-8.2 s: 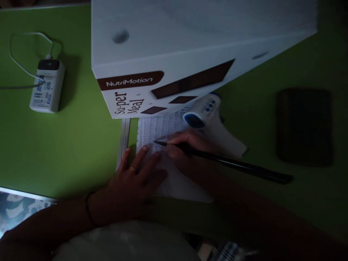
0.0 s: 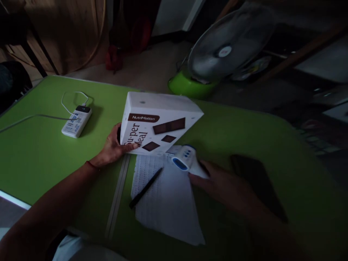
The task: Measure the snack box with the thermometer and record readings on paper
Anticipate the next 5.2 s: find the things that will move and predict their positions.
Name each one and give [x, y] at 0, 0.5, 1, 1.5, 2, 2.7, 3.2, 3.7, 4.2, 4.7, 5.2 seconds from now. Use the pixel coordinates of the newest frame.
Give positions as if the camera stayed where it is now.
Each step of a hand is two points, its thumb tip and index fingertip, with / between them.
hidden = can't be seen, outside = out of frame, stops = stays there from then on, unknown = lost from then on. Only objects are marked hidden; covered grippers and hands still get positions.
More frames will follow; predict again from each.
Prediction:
white NutriMotion snack box: [156, 123] [166, 132] [167, 131] [167, 132] [160, 123] [167, 119] [178, 114] stops
white and blue infrared thermometer: [189, 162] [174, 185] [170, 181] [170, 181] [184, 177] [183, 157] [190, 160] stops
black pen: [146, 188] [146, 188] [146, 188] [146, 188] [146, 188] [146, 188] [222, 192] [178, 174] [181, 169] [179, 169] [183, 189]
left hand: [141, 147]/[130, 128] [150, 150]/[139, 137] [152, 155]/[143, 137] [151, 156]/[142, 137] [144, 145]/[134, 132] [139, 143]/[132, 128] [160, 190]/[162, 194] [155, 258]/[176, 224] outside/[176, 223] [158, 232]/[176, 209] [157, 232]/[176, 206]
right hand: [196, 167]/[196, 165] [163, 191]/[150, 182] [159, 183]/[151, 179] [157, 183]/[151, 182] [171, 186]/[171, 183] [176, 174]/[169, 165] [181, 173]/[181, 177] [163, 171]/[161, 169] [167, 169]/[167, 167] [164, 169]/[162, 165] [161, 165]/[160, 163]

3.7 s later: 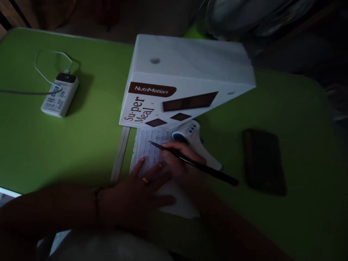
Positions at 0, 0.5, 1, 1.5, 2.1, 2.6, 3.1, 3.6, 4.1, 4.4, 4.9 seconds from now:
black pen: [193, 162] [196, 154] [193, 154] [197, 181] [204, 145] [210, 147] [204, 148] [198, 149] [198, 149] [200, 147] [203, 150]
left hand: [151, 228]/[173, 199] [158, 233]/[173, 199] [154, 206]/[173, 185] [154, 205]/[173, 182] [168, 170]/[171, 176] [171, 211]/[175, 169] [174, 194]/[178, 167] [171, 190]/[177, 166] [171, 194]/[178, 167] [172, 192]/[178, 167] [168, 190]/[177, 167]
right hand: [163, 151]/[161, 149] [168, 147]/[168, 146] [165, 148]/[162, 143] [162, 144]/[159, 142] [167, 146]/[165, 145] [169, 146]/[171, 145] [165, 146]/[166, 147] stops

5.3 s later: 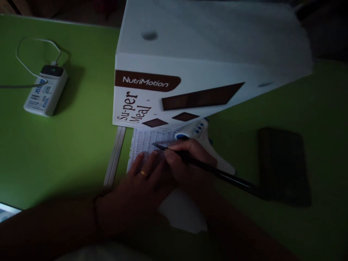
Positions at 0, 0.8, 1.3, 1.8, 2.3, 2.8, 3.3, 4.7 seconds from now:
left hand: [173, 208]/[177, 174] [174, 219]/[178, 172] [171, 215]/[177, 173] [175, 212]/[178, 174] [177, 217]/[177, 174] [177, 218]/[176, 174] [173, 218]/[177, 175] [171, 220]/[177, 174]

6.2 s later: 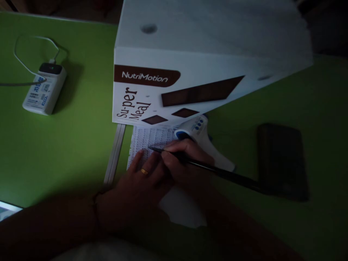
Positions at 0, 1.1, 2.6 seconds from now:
left hand: [172, 205]/[176, 171] [174, 206]/[176, 171] [170, 216]/[174, 172]
right hand: [162, 151]/[166, 156] [163, 152]/[167, 156] [166, 140]/[164, 151]

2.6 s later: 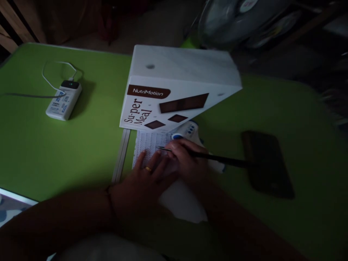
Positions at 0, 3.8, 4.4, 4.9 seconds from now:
white NutriMotion snack box: [175, 87] hidden [175, 96] [176, 91]
white and blue infrared thermometer: [191, 136] [169, 151] [170, 153] [194, 139]
black pen: [206, 156] [148, 178] stops
right hand: [167, 141]/[167, 152] [155, 149]/[153, 147] [155, 149]/[153, 147] [185, 147]/[196, 149]

